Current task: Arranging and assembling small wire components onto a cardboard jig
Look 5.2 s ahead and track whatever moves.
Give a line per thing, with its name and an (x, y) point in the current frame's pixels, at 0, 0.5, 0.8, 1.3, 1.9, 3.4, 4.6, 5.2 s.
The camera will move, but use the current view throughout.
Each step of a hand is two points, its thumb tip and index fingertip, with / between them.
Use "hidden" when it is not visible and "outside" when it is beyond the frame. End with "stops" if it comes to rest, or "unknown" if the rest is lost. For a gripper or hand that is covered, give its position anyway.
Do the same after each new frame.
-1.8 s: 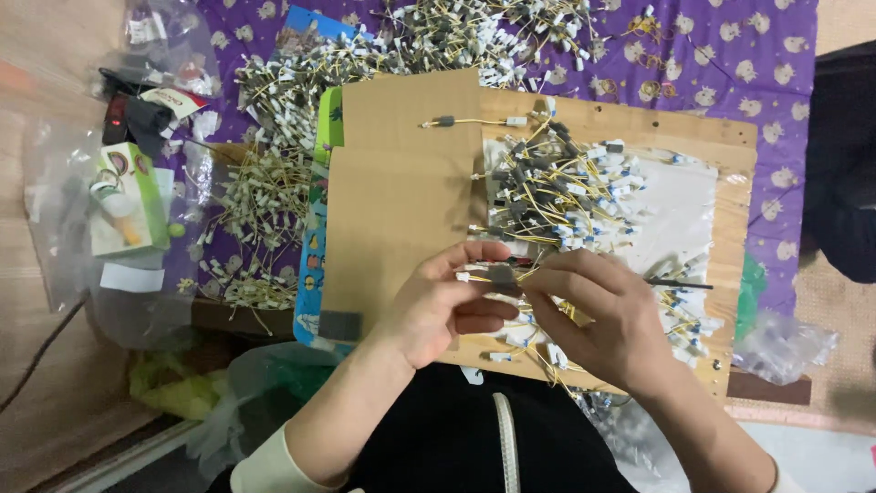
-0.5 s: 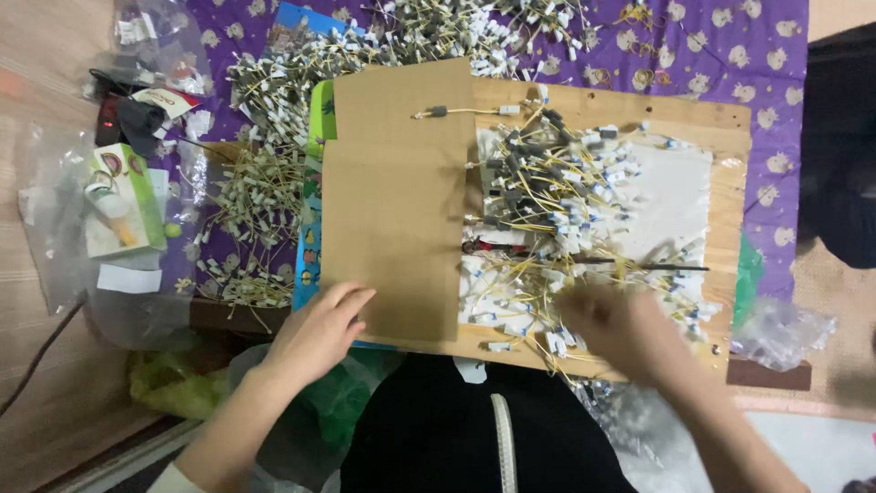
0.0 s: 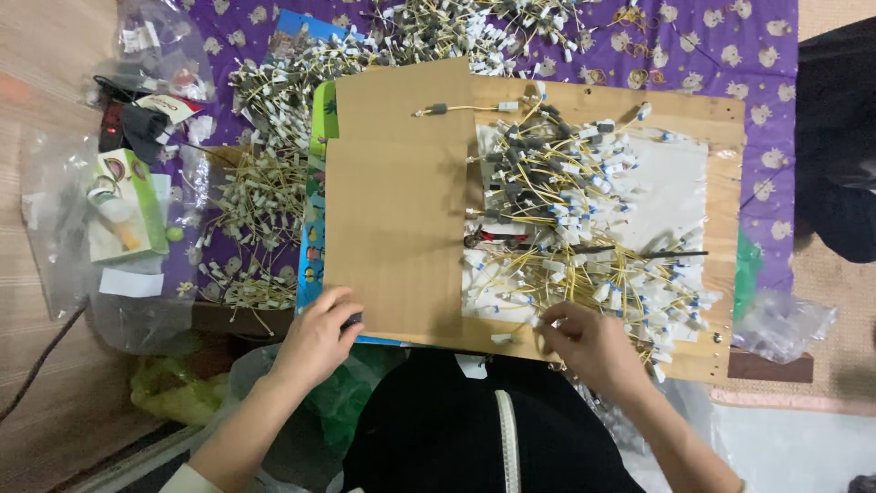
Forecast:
yellow wire with white connectors: (546, 329) (566, 331) (561, 285) (499, 213) (510, 237) (508, 248) hidden hidden
gray foam strip: (352, 319) (328, 335) (371, 293) (428, 278) (502, 255) (505, 248) hidden hidden
left hand: (359, 328)/(360, 314) (362, 334)/(335, 347) (361, 310)/(354, 301) (421, 280)/(419, 263) (496, 263)/(487, 263) (506, 261)/(493, 199) (514, 213)/(509, 193) (350, 276)/(359, 250)
right hand: (542, 334)/(540, 323) (581, 303)/(566, 315) (562, 306)/(552, 293) (509, 232)/(488, 216) (523, 247)/(504, 205) (534, 252)/(523, 250) (590, 226)/(584, 220) (552, 357)/(531, 347)

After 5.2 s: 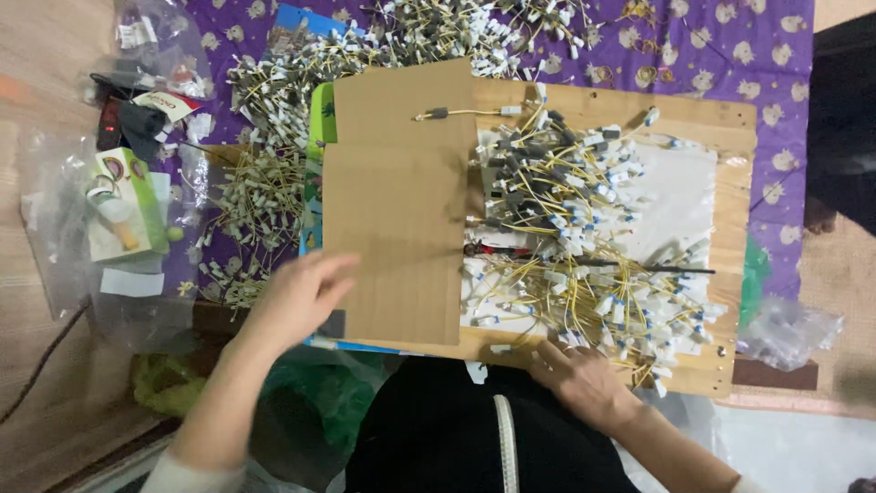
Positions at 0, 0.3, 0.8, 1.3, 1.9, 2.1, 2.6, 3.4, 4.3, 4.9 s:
yellow wire with white connectors: hidden (570, 370) (535, 316) (509, 242) (512, 247) (512, 246) (510, 247) (521, 268) (510, 270) (523, 296)
gray foam strip: hidden hidden hidden (392, 299) (490, 278) (504, 264) (499, 262) (515, 270) (507, 260) (514, 297)
left hand: (348, 287)/(358, 259) (342, 336)/(350, 309) (353, 374)/(309, 372) (386, 328)/(380, 307) (489, 290)/(483, 273) (504, 277)/(502, 274) (505, 257)/(497, 264) (506, 260)/(515, 250) (465, 234)/(486, 196) (523, 309)/(514, 232)
right hand: (553, 367)/(532, 357) (544, 369)/(544, 375) (543, 334)/(527, 317) (529, 240)/(516, 237) (523, 262)/(509, 237) (530, 259)/(511, 239) (529, 259)/(511, 242) (536, 266)/(527, 257) (534, 280)/(530, 273) (530, 298)/(536, 313)

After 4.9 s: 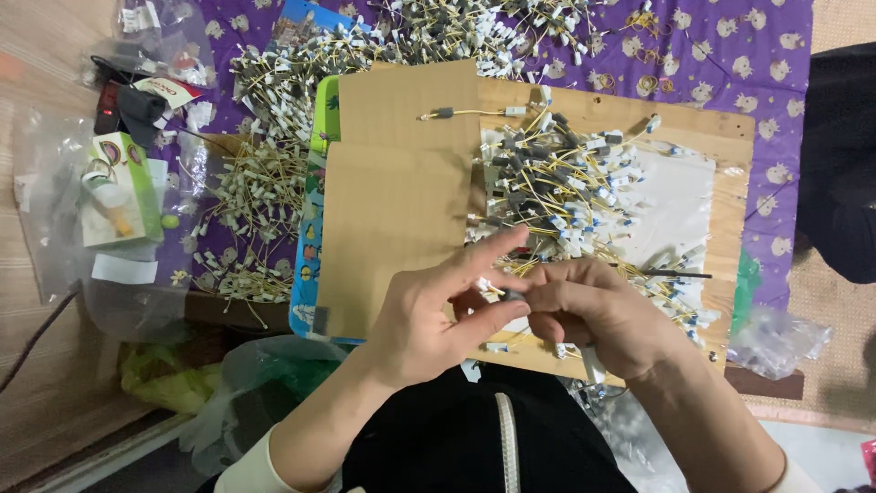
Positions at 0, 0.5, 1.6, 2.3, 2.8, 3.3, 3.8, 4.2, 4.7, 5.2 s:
yellow wire with white connectors: (523, 297) (524, 218) hidden hidden hidden hidden hidden hidden hidden hidden
yellow wire with white connectors: hidden hidden (549, 344) (503, 210) (526, 237) (493, 228) (484, 223) (504, 241) stops
gray foam strip: (320, 320) hidden hidden (369, 299) (390, 298) (392, 309) (424, 312) (433, 312) (499, 265) (500, 265)
left hand: (523, 310)/(518, 233) (416, 259)/(408, 197) (316, 359)/(290, 350) (357, 306)/(356, 299) (378, 303)/(376, 297) (378, 312)/(376, 307) (413, 317)/(412, 309) (421, 316)/(421, 307) (497, 274)/(486, 274) (495, 275)/(485, 279)
right hand: (528, 299)/(534, 314) (522, 211)/(519, 214) (551, 331)/(527, 287) (504, 224)/(490, 211) (528, 252)/(517, 242) (505, 249)/(491, 245) (493, 237)/(473, 230) (524, 260)/(510, 254) (521, 271)/(509, 243) (523, 265)/(509, 241)

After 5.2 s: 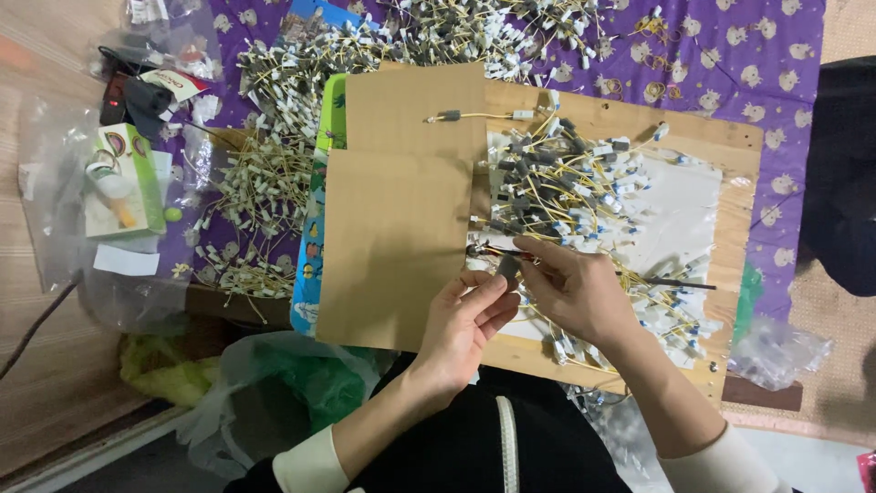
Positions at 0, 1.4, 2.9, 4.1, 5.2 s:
brown backing sheet with gray foam: (393, 252) (393, 252) (393, 252) (393, 252) (332, 210)
yellow wire with white connectors: (513, 252) (517, 256) (516, 276) (525, 246) hidden
gray foam strip: (508, 270) (514, 242) (515, 265) (520, 243) hidden
left hand: (502, 279)/(491, 283) (475, 223)/(518, 243) (494, 252)/(502, 225) (472, 267)/(490, 229) (288, 209)/(275, 118)
right hand: (531, 271)/(517, 246) (535, 267)/(532, 260) (540, 288)/(537, 278) (548, 268)/(538, 269) (602, 226)/(579, 220)

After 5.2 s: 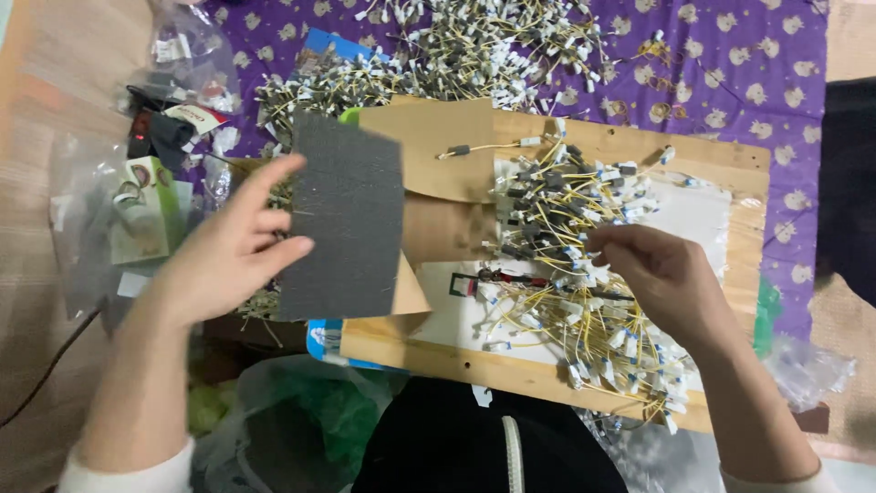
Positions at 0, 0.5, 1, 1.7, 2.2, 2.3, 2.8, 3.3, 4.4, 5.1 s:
brown backing sheet with gray foam: (348, 240) (302, 335) (380, 294) stops
yellow wire with white connectors: hidden hidden (504, 306) (560, 326) (554, 326) (546, 314) (511, 277) (524, 280) (528, 280) (531, 301)
gray foam strip: hidden hidden hidden hidden hidden hidden (460, 226) (513, 305) (518, 289) (523, 308)
left hand: (307, 241)/(295, 157) (274, 229)/(297, 208) (439, 235)/(449, 206) (445, 237)/(449, 219) (444, 248)/(459, 214) (442, 249)/(457, 219) (456, 257)/(450, 225) (506, 310)/(500, 305) (521, 283)/(509, 294) (501, 268)/(533, 288)
right hand: (609, 251)/(587, 245) (555, 338)/(547, 345) (497, 320)/(508, 323) (565, 320)/(533, 339) (543, 330)/(537, 320) (546, 328)/(540, 288) (517, 282)/(512, 276) (534, 291)/(531, 276) (545, 293)/(535, 274) (541, 301)/(547, 302)

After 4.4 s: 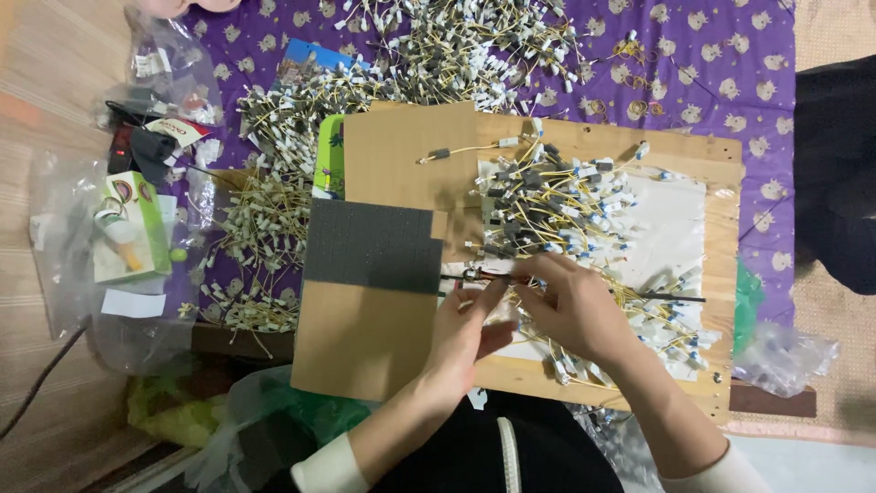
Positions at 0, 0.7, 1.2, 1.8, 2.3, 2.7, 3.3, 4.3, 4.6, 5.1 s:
brown backing sheet with gray foam: (365, 299) (365, 299) (365, 299) (365, 299) (364, 303) (353, 287) stops
yellow wire with white connectors: (506, 278) (506, 298) (502, 301) (500, 299) hidden hidden hidden hidden hidden hidden
gray foam strip: (498, 288) (499, 305) (502, 292) hidden hidden hidden hidden hidden hidden hidden
yellow wire with white connectors: hidden hidden hidden hidden hidden (485, 304) (489, 275) (505, 277) (509, 281) (506, 291)
gray foam strip: hidden hidden hidden hidden hidden (426, 228) (443, 264) (501, 285) (499, 280) (505, 300)
left hand: (500, 282)/(490, 294) (475, 267)/(509, 285) (461, 264)/(484, 252) (511, 310)/(503, 283) (414, 255)/(428, 228) (419, 271)/(422, 257) (446, 271)/(429, 236) (503, 277)/(492, 286) (489, 278)/(504, 303) (505, 310)/(513, 275)
right hand: (523, 291)/(513, 273) (516, 298)/(522, 298) (516, 311)/(514, 308) (509, 311)/(513, 327) (488, 329)/(476, 321) (486, 313)/(484, 314) (499, 280)/(494, 282) (516, 294)/(515, 273) (522, 278)/(518, 268) (525, 291)/(526, 296)

